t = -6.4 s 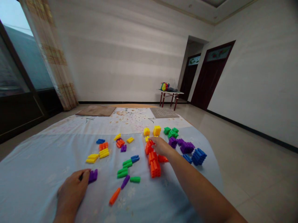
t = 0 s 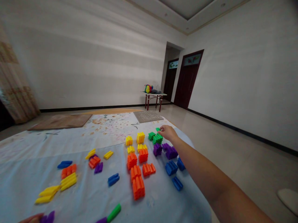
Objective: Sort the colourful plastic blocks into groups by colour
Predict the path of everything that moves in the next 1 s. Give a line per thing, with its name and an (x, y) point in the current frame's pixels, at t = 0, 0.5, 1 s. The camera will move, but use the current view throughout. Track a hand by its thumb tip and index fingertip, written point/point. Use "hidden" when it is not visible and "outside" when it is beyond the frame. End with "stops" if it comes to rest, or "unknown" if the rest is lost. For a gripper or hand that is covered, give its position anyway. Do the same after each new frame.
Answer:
green two-peg block: (158, 129) (155, 136) hidden
right hand: (159, 132)/(160, 130) (156, 137)/(158, 136) (142, 145)/(141, 145)

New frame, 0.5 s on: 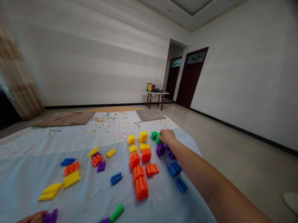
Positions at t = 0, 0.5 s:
right hand: (160, 136)/(161, 135) (145, 144)/(144, 143)

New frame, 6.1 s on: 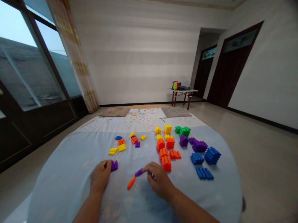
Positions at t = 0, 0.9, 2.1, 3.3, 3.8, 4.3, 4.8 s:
purple two-peg block: (114, 165) (133, 173) (135, 168) (202, 132) (200, 139) (198, 141) (197, 143)
left hand: (111, 161)/(111, 162) (120, 161)/(121, 159) unknown
right hand: (151, 175)/(142, 173) (151, 180)/(143, 176) (132, 175)/(133, 163) (203, 136)/(200, 130) (199, 143)/(195, 136) (181, 141)/(177, 136) (139, 170)/(134, 165)

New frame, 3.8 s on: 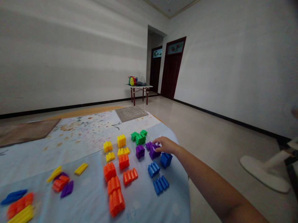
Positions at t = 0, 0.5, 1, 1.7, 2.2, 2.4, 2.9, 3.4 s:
yellow three-peg block: (21, 216) (21, 216) (21, 216) (21, 216) (21, 216) (21, 216) outside outside
orange three-peg block: (21, 205) (21, 205) (21, 205) (21, 205) (21, 205) (12, 212) outside outside
blue two-peg block: (14, 197) (14, 197) (14, 197) (14, 197) (14, 197) (11, 205) outside outside
yellow two-peg block: (54, 174) (54, 174) (54, 174) (52, 183) outside stops
right hand: (156, 151)/(152, 145) (133, 169)/(127, 162) outside (45, 199)/(51, 179) outside outside/(4, 206) outside (65, 204)/(58, 197)

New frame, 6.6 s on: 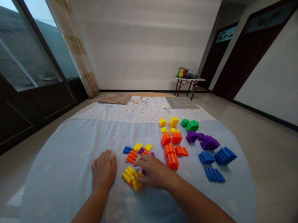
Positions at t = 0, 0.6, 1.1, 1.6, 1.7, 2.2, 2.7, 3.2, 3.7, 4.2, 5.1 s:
yellow three-peg block: (137, 181) (147, 146) (173, 117) stops
yellow two-peg block: (138, 147) (138, 147) (138, 147) (138, 147) (138, 147) (138, 147) (139, 144) (135, 141) (160, 123) (163, 128) (163, 129)
right hand: (137, 181)/(132, 168) (149, 154)/(146, 140) (176, 118)/(173, 114) unknown

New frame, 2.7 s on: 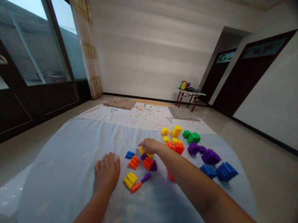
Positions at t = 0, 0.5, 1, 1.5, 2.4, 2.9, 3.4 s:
yellow three-peg block: (130, 180) (130, 180) (130, 180) (130, 180) (128, 179) (128, 179) (167, 134)
yellow two-peg block: (142, 150) (139, 147) (164, 131) (166, 136) stops
right hand: (143, 148)/(139, 146) (138, 151)/(140, 145) (166, 136)/(162, 129) (170, 139)/(164, 133) (126, 184)/(128, 171) (131, 181)/(123, 173) (172, 135)/(166, 130)

